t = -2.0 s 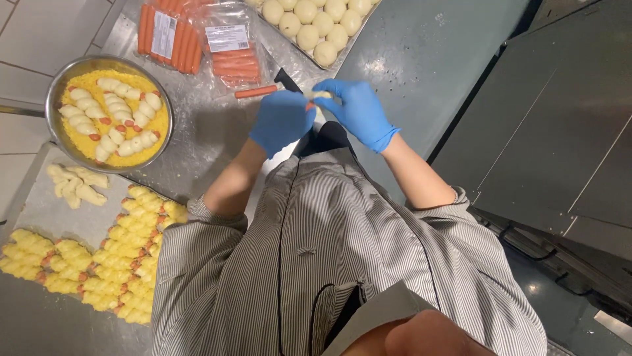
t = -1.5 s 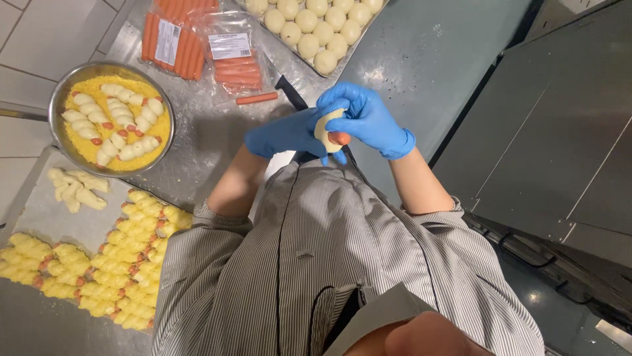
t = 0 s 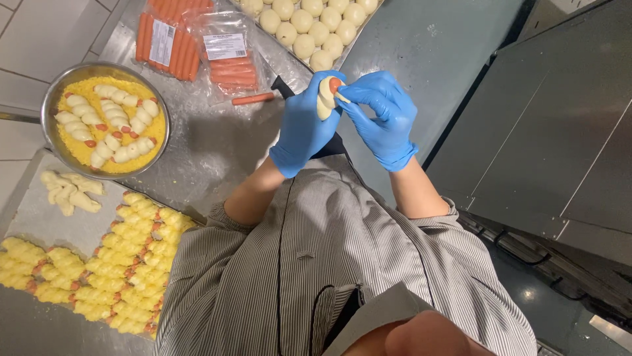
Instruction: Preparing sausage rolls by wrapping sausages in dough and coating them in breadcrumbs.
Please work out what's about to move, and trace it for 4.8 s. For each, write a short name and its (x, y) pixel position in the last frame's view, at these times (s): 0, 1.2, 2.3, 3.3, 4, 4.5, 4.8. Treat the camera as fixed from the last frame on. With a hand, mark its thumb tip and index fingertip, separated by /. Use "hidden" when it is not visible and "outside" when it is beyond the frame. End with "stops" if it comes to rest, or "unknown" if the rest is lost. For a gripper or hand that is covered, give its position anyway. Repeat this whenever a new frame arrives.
bunch of dough strips: (71, 192) (71, 192) (71, 192) (71, 192) (74, 180) (77, 191) (24, 165)
dough-wrapped sausage: (329, 96) (330, 102) (285, 123) (67, 141) stops
left hand: (336, 101)/(338, 77) (344, 105)/(335, 94) (305, 114)/(299, 106) (64, 143)/(48, 144) (59, 168)/(40, 189) (58, 186)/(51, 184) (16, 162)/outside
right hand: (337, 103)/(342, 91) (332, 118)/(350, 94) (291, 99)/(285, 120) (238, 99)/(223, 87) (237, 113)/(227, 101) (236, 127)/(228, 115) (246, 119)/(235, 107)

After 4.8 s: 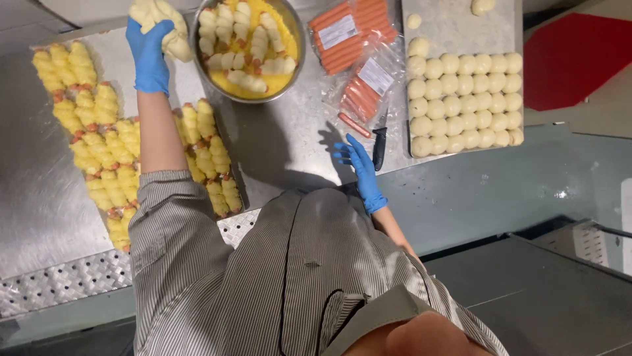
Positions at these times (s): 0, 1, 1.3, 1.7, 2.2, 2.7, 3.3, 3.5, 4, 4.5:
steel bowl of yellow breadcrumbs: (249, 45) (249, 45) (249, 45) (249, 45) (249, 45) (254, 67) (280, 125) stops
bunch of dough strips: (163, 24) (452, 18) (466, 63) (450, 97) (451, 111) stops
dough-wrapped sausage: (272, 32) (272, 32) (272, 32) (272, 32) (272, 32) (272, 32) (296, 100) (297, 98) (298, 107) (303, 108)
dough-wrapped sausage: (259, 45) (259, 45) (259, 45) (259, 45) (259, 45) (259, 45) (259, 45) (290, 115) (255, 131) (258, 131)
left hand: (166, 21)/(153, 6) (472, 18)/(465, 7) (494, 69)/(487, 45) (424, 110)/(418, 88) (268, 104)/(257, 93) (229, 105)/(212, 97) (287, 129)/(269, 120) (297, 119)/(292, 112) (263, 137)/(248, 126) (267, 135)/(250, 126)
right hand: (353, 152)/(349, 135) (480, 141)/(470, 126) (506, 80)/(490, 73) (474, 85)/(490, 85) (412, 84)/(443, 68) (297, 81)/(305, 55) (299, 102)/(301, 93) (307, 107)/(304, 98) (282, 135)/(291, 96) (287, 123)/(297, 92)

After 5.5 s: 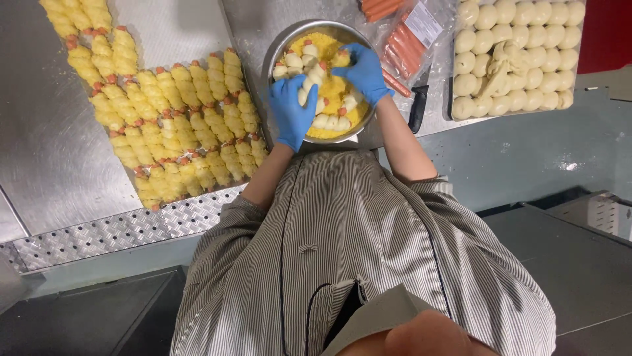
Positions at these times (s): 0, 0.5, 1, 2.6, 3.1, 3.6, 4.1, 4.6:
dough-wrapped sausage: (341, 59) (323, 45) (144, 34) (140, 48) stops
dough-wrapped sausage: (312, 81) (339, 75) (331, 60) (260, 27) (141, 33) (159, 47) stops
dough-wrapped sausage: (351, 101) (351, 101) hidden (344, 82) (331, 78) (331, 84) (327, 70) (167, 27)
left hand: (316, 88)/(304, 78) (328, 58)/(314, 35) (155, 29)/(145, 36) (273, 35)/(259, 19) (158, 36)/(133, 11) (271, 47)/(261, 25) (330, 84)/(318, 61) (181, 35)/(166, 31)
right hand: (331, 72)/(340, 53) (350, 66)/(354, 44) (330, 75)/(334, 43) (340, 96)/(364, 60) (327, 96)/(330, 71) (325, 93)/(330, 71) (338, 97)/(341, 54) (324, 96)/(333, 64)

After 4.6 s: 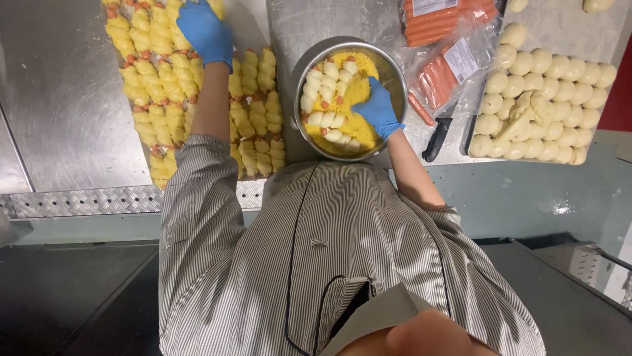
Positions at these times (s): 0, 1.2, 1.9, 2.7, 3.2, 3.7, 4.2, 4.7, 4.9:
dough-wrapped sausage: (329, 84) (329, 84) (336, 79) (344, 72) (371, 87) (364, 93) (373, 98) (378, 100) (383, 107)
dough-wrapped sausage: (346, 78) (366, 102) (359, 69) (220, 18) (237, 25) stops
dough-wrapped sausage: (210, 10) (220, 24) stops
left hand: (221, 20)/(208, 13) (306, 81)/(308, 66) (361, 84)/(355, 49) (248, 10)/outside (301, 36)/(286, 7) (346, 124)/(339, 95) (347, 123)/(338, 94) (374, 113)/(376, 83) (374, 116)/(382, 89)
right hand: (352, 107)/(366, 78) (356, 110)/(373, 85) (368, 85)/(369, 68) (333, 77)/(348, 65) (356, 103)/(374, 69) (351, 108)/(363, 77) (356, 96)/(367, 81) (370, 108)/(379, 83) (386, 102)/(390, 78)

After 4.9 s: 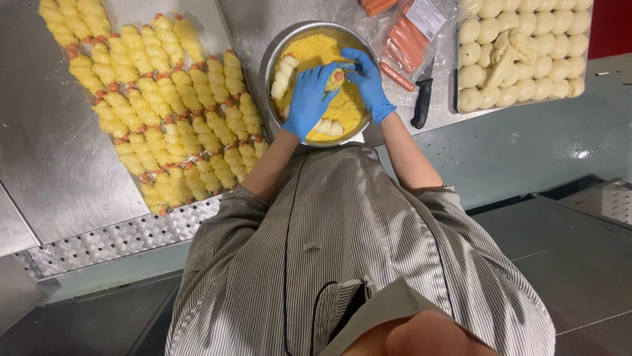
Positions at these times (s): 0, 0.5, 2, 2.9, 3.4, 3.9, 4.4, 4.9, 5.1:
dough-wrapped sausage: (283, 76) (286, 80) (328, 71) (339, 49) (236, 4) (217, 21) (218, 26) stops
dough-wrapped sausage: (334, 79) (210, 9) (198, 25) stops
dough-wrapped sausage: (303, 109) (303, 109) (303, 109) (303, 109) (301, 106) (308, 92) (313, 75) (320, 72) (328, 61)
left hand: (334, 93)/(333, 63) (220, 12)/outside (184, 46)/(181, 19) (324, 77)/(323, 32) (243, 8)/outside (235, 13)/outside (290, 86)/(283, 60) (293, 87)/(287, 65) (316, 87)/(306, 58)
right hand: (346, 78)/(343, 52) (300, 87)/(277, 66) (320, 81)/(328, 58) (326, 59)/(334, 37) (306, 108)/(301, 88) (307, 102)/(306, 78) (308, 89)/(315, 59) (313, 83)/(325, 61) (319, 70)/(324, 52)

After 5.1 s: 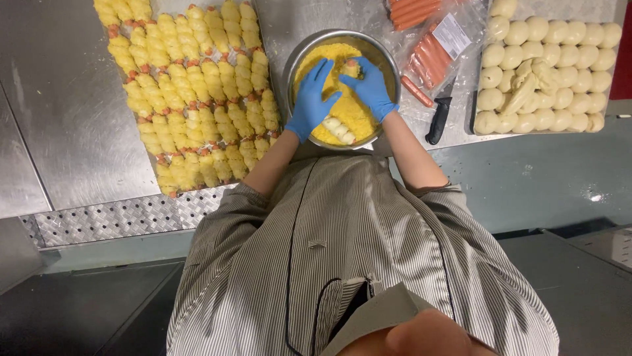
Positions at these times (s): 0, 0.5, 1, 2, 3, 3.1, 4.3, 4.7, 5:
steel bowl of yellow breadcrumbs: (342, 90) (342, 90) (342, 90) (342, 90) (342, 90) (342, 90) (342, 90) (342, 90) (333, 60)
dough-wrapped sausage: (351, 69) (359, 61) (289, 38) outside stops
dough-wrapped sausage: (339, 130) (335, 125) (361, 70) (357, 72) outside outside outside stops
left hand: (336, 92)/(331, 62) (354, 75)/(356, 51) unknown
right hand: (341, 77)/(348, 60) (336, 130)/(342, 109) (335, 99)/(358, 58) (344, 83)/(352, 67) (328, 114)/(319, 71) (325, 116)/(313, 70) (331, 124)/(326, 99) (391, 125)/(407, 112) (364, 104)/(364, 99)

